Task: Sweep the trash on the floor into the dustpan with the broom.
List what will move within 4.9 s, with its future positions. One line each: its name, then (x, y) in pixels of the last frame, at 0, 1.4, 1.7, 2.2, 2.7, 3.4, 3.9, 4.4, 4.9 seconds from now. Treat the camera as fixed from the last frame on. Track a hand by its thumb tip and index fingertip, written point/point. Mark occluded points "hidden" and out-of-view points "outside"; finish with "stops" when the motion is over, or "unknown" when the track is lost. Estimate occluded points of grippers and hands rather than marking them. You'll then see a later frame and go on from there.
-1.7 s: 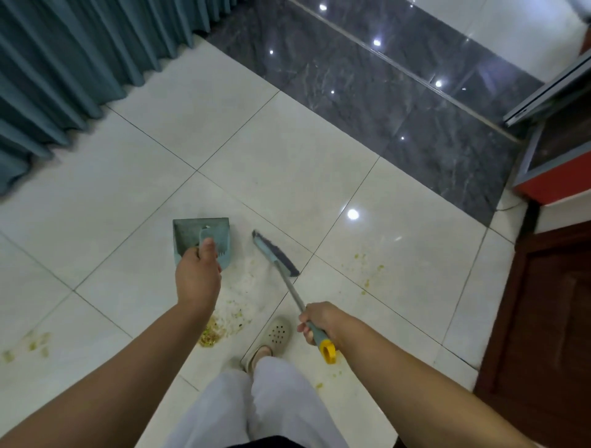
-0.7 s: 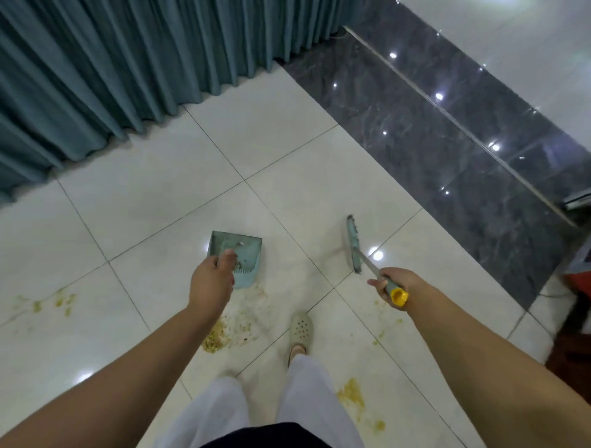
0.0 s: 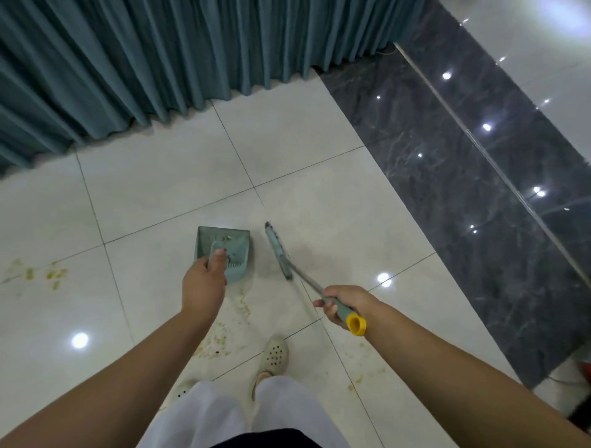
teal long-handled dustpan: (225, 248) (191, 249) (154, 275) (73, 342) outside outside outside outside outside
teal broom with yellow handle tip: (306, 278) (294, 249) (278, 232) (208, 290) (146, 395) (213, 332) (214, 364) outside outside
pile of yellow food scraps: (215, 341) (215, 341) (215, 341) (215, 341) (215, 341) (215, 341) (215, 341) (215, 341) outside
left hand: (215, 247)/(224, 270) (172, 245)/(190, 265) (118, 281)/(142, 296) (21, 338)/(58, 348) outside outside outside outside outside
right hand: (324, 299)/(320, 300) (313, 267)/(313, 271) (285, 246)/(286, 245) (229, 312)/(233, 308) (179, 432)/(187, 414) (231, 359)/(236, 353) (237, 394)/(241, 396) outside outside

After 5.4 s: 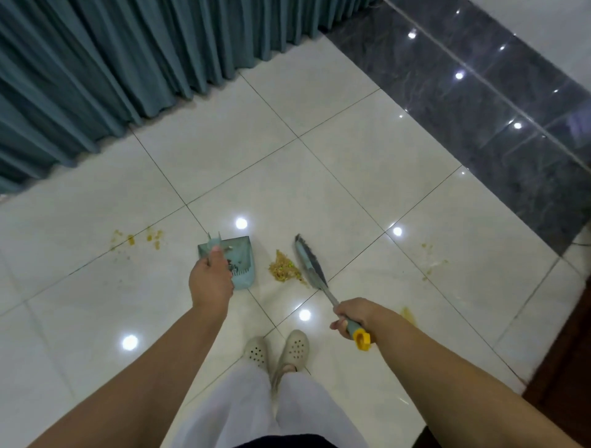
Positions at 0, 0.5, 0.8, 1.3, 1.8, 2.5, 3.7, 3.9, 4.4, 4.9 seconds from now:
teal long-handled dustpan: (232, 260) (228, 261) (223, 264) (210, 275) (199, 274) (226, 318) (262, 340) (258, 342) (248, 359) (242, 369)
teal broom with yellow handle tip: (327, 292) (331, 283) (317, 292) (284, 278) (291, 266) (305, 290) (308, 301) (301, 322) (303, 337) (297, 328)
pile of yellow food scraps: (284, 269) (284, 269) (284, 269) (268, 268) (266, 271) (266, 271) (274, 280) (268, 290) (248, 320) (239, 337)
left hand: (212, 244)/(226, 265) (212, 245)/(227, 266) (203, 251)/(217, 272) (189, 260)/(202, 284) (185, 260)/(196, 285) (202, 313)/(213, 335) (241, 314)/(242, 341) (237, 319)/(238, 346) (221, 339)/(223, 368) (208, 359)/(211, 388)
right hand: (337, 314)/(338, 319) (347, 308)/(345, 309) (326, 310)/(325, 309) (291, 288)/(292, 282) (304, 281)/(305, 280) (329, 305)/(331, 309) (321, 319)/(322, 318) (323, 339)/(325, 341) (338, 347)/(338, 350) (320, 344)/(324, 348)

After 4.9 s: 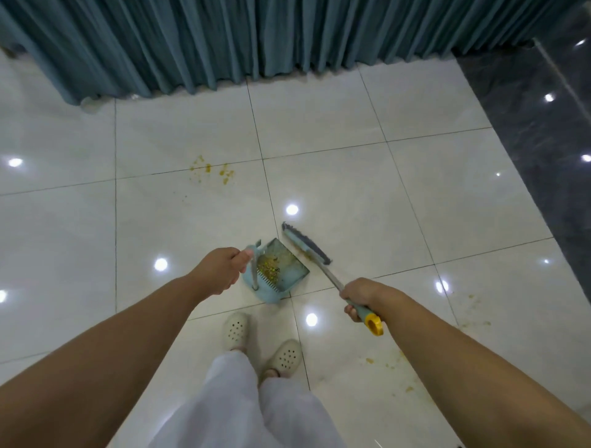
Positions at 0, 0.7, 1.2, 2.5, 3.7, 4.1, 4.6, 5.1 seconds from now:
teal long-handled dustpan: (273, 271) (252, 273) (217, 287) (187, 311) (162, 332) (140, 339) (152, 335) (154, 362)
teal broom with yellow handle tip: (328, 273) (320, 272) (270, 299) (278, 335) (227, 371) (250, 357) (259, 346) (215, 398)
pile of yellow food scraps: (269, 268) (261, 267) (240, 276) (220, 291) (206, 306) (193, 309) (193, 308) (193, 322)
left hand: (252, 247)/(243, 271) (232, 251)/(222, 279) (209, 256)/(196, 280) (172, 279)/(164, 297) (150, 287)/(137, 302) (128, 297)/(110, 312) (107, 299)/(105, 311) (118, 323)/(97, 346)
right hand: (342, 296)/(344, 302) (336, 293)/(337, 300) (292, 324)/(291, 327) (298, 381)/(300, 380) (248, 418)/(252, 411) (262, 392)/(261, 405) (261, 377)/(259, 384) (244, 429)/(242, 439)

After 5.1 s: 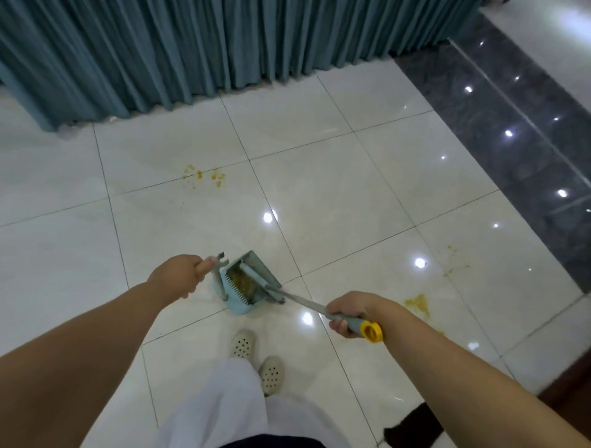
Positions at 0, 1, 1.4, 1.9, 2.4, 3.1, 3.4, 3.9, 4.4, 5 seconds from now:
teal long-handled dustpan: (244, 285) (203, 309) (171, 318) (134, 331) (105, 348) (73, 365) (35, 377) outside outside (144, 351)
teal broom with yellow handle tip: (300, 300) (268, 318) (274, 307) (208, 343) (217, 332) (163, 367) (178, 349) (78, 378) (66, 379) (239, 365)
pile of yellow food scraps: (242, 283) (203, 307) (170, 317) (137, 324) (103, 347) (72, 363) (34, 373) outside outside (140, 346)
left hand: (210, 258)/(197, 280) (166, 275)/(148, 301) (129, 284)/(107, 312) (110, 296)/(89, 321) (70, 311)/(43, 339) (37, 326)/(10, 356) outside outside outside (138, 314)/(106, 341)
right hand: (329, 315)/(330, 320) (308, 333)/(309, 336) (301, 330)/(301, 336) (236, 360)/(236, 368) (238, 353)/(236, 362) (193, 391)/(193, 401) (195, 370)/(194, 380) (104, 391)/(100, 400) (96, 395)/(91, 409) (255, 389)/(251, 395)

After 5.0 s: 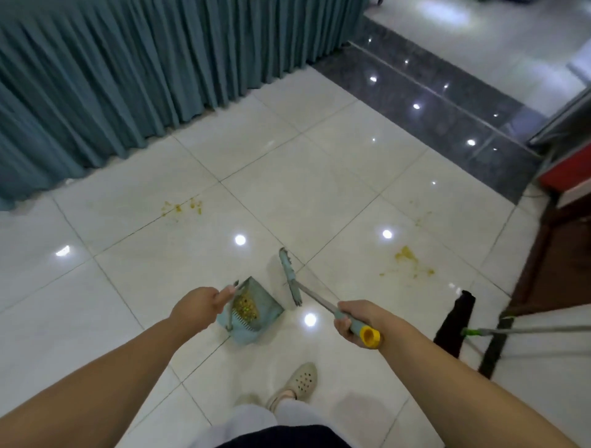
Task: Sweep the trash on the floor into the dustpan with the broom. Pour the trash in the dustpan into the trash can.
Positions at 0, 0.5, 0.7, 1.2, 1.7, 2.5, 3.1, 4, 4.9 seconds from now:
teal long-handled dustpan: (249, 309) (354, 258) (371, 248) (379, 223) (393, 276) outside outside outside outside
teal broom with yellow handle tip: (319, 298) (412, 285) (431, 283) (416, 294) (385, 388) outside outside outside outside
pile of yellow food scraps: (245, 308) (351, 255) (369, 246) (380, 221) (394, 273) outside outside hidden hidden
left hand: (234, 285)/(218, 313) (347, 238)/(330, 254) (365, 223)/(344, 236) (381, 201)/(357, 204) (401, 245)/(374, 242) (317, 438)/(326, 392) outside (235, 420)/(255, 428) (221, 417)/(247, 414)
right hand: (338, 309)/(337, 314) (425, 299)/(425, 304) (440, 299)/(441, 304) (403, 313)/(400, 313) (332, 400)/(333, 398) outside outside outside outside

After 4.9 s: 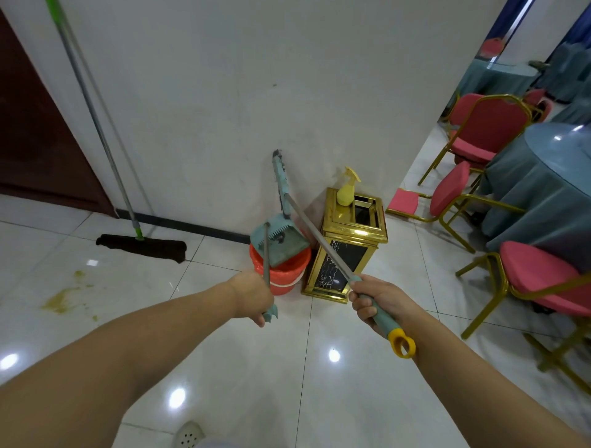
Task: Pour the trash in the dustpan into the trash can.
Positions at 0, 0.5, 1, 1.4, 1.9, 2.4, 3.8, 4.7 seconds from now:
teal long-handled dustpan: (277, 242) (262, 241) (174, 250) (125, 304) (118, 311) (149, 312) (264, 257) (242, 250)
teal broom with yellow handle tip: (329, 249) (316, 244) (241, 236) (171, 250) (145, 272) (161, 285) (295, 223) (274, 235)
left hand: (262, 321)/(252, 306) (259, 283)/(240, 273) (142, 237)/(136, 269) (98, 270)/(104, 307) (130, 294)/(138, 320) (169, 299)/(179, 315) (295, 247)/(301, 248) (241, 215)/(246, 219)
right hand: (347, 284)/(342, 281) (333, 276)/(328, 274) (252, 260)/(249, 259) (186, 261)/(183, 260) (153, 267)/(151, 271) (169, 273)/(171, 277) (296, 210)/(298, 214) (245, 179)/(249, 186)

